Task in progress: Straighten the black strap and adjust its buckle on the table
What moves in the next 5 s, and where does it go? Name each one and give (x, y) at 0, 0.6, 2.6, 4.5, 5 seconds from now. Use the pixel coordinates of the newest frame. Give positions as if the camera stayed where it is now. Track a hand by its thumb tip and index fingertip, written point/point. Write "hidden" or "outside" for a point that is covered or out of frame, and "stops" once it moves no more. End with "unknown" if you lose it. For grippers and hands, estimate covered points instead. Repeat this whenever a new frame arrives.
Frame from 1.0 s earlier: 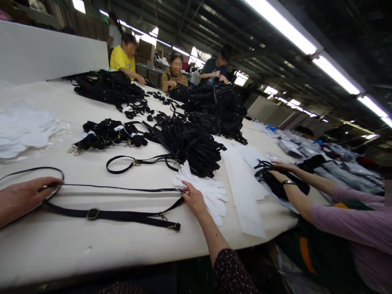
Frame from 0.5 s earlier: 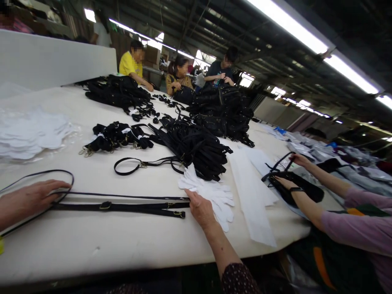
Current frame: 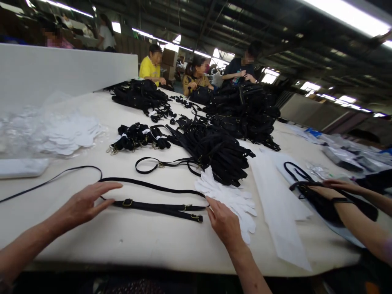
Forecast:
black adjustable strap with metal buckle: (150, 207) (158, 209) (149, 214) (152, 222) (163, 222)
left hand: (116, 204)/(123, 189) (127, 208)/(135, 201) (113, 216)/(121, 210) (133, 230)/(141, 212) (152, 222)/(157, 225)
right hand: (208, 208)/(204, 197) (195, 220)/(191, 220) (201, 208)/(198, 208) (212, 216)/(207, 210) (204, 209)/(202, 205)

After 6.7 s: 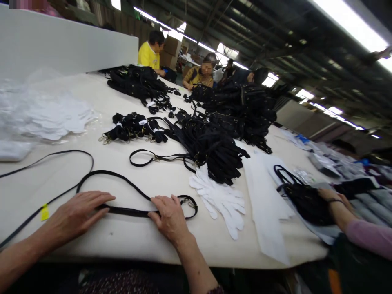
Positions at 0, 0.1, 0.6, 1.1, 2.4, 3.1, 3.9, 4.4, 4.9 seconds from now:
black adjustable strap with metal buckle: (132, 212) (134, 212) (141, 211) (138, 213) (146, 184) (141, 183) (133, 187) (132, 186) (125, 187)
left hand: (109, 210)/(115, 196) (106, 200)/(113, 188) (107, 169)/(114, 163) (95, 204)/(107, 194) (116, 171)/(119, 170) (158, 224)/(166, 220) (165, 200)/(164, 203) (166, 198)/(164, 201) (163, 202)/(165, 203)
right hand: (151, 213)/(151, 199) (160, 207)/(158, 195) (192, 196)/(187, 189) (177, 219)/(172, 206) (181, 190)/(177, 188) (182, 194)/(176, 191) (184, 199)/(179, 190) (181, 203)/(177, 199) (180, 208)/(174, 209)

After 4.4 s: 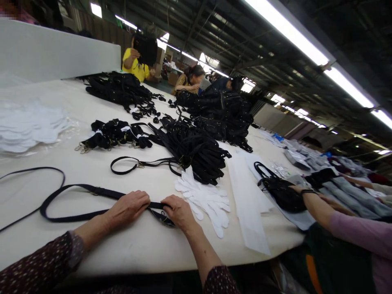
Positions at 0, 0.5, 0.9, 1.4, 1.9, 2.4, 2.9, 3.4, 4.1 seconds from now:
black adjustable strap with metal buckle: (111, 194) (103, 196) (110, 199) (110, 199) (107, 198) (104, 198) (106, 199) stops
right hand: (166, 207)/(161, 203) (163, 212)/(157, 213) (186, 230)/(178, 225) (185, 217)/(182, 208) (178, 215)/(175, 210) (161, 251)/(159, 242) (174, 228)/(178, 224) (186, 223)/(184, 222) (177, 211)/(177, 219)

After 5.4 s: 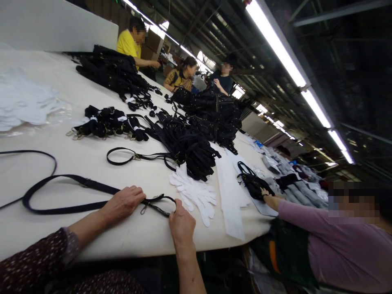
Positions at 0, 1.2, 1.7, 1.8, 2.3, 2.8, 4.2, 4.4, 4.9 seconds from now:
black adjustable strap with metal buckle: (105, 189) (107, 188) (110, 188) (107, 188) (124, 194) (125, 196) (126, 190) (128, 190) (123, 193)
left hand: (142, 199)/(143, 202) (143, 198)/(141, 201) (145, 201)/(146, 200) (141, 201)/(144, 199) (79, 178)/(83, 176) (61, 188)/(55, 198) (43, 194)/(50, 186) (30, 214)/(45, 202) (50, 188)/(40, 191)
right hand: (179, 213)/(177, 200) (154, 202)/(151, 204) (150, 202)/(147, 193) (147, 201)/(143, 195) (153, 201)/(150, 199) (156, 199)/(154, 197) stops

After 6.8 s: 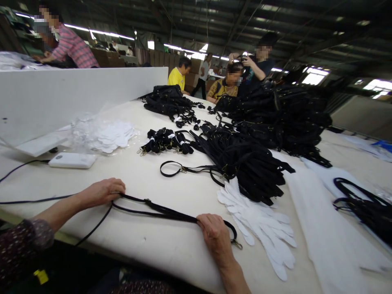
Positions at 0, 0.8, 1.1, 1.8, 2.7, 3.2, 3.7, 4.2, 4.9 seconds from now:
black adjustable strap with metal buckle: (168, 212) (169, 220) (169, 220) (168, 216) (169, 217) (167, 216) (166, 219) (168, 218) (169, 215)
left hand: (120, 194)/(122, 196) (159, 216)/(164, 214) (159, 218)/(163, 214) (158, 218)/(163, 212) (157, 218)/(161, 211) (159, 217)/(163, 211) (156, 217)/(163, 208) (151, 221)/(150, 219) (150, 208)/(150, 208)
right hand: (201, 219)/(197, 221) (211, 224)/(209, 215) (236, 232)/(231, 227) (227, 221)/(223, 221) (245, 259)/(234, 253) (207, 253)/(207, 230) (206, 236)/(198, 223) (214, 232)/(208, 226) (176, 239)/(186, 216)

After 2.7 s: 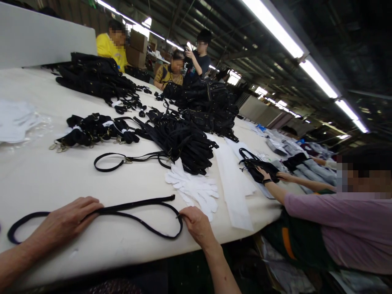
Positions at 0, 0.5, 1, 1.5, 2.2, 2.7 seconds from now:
left hand: (98, 215)/(103, 207) (98, 213)/(105, 206) (95, 214)/(103, 202) (87, 221)/(87, 220) (84, 208)/(85, 208) (111, 214)/(118, 205)
right hand: (186, 216)/(179, 214) (157, 224)/(156, 206) (154, 211)/(146, 203) (163, 205)/(157, 203) (122, 226)/(133, 201) (133, 211)/(131, 214)

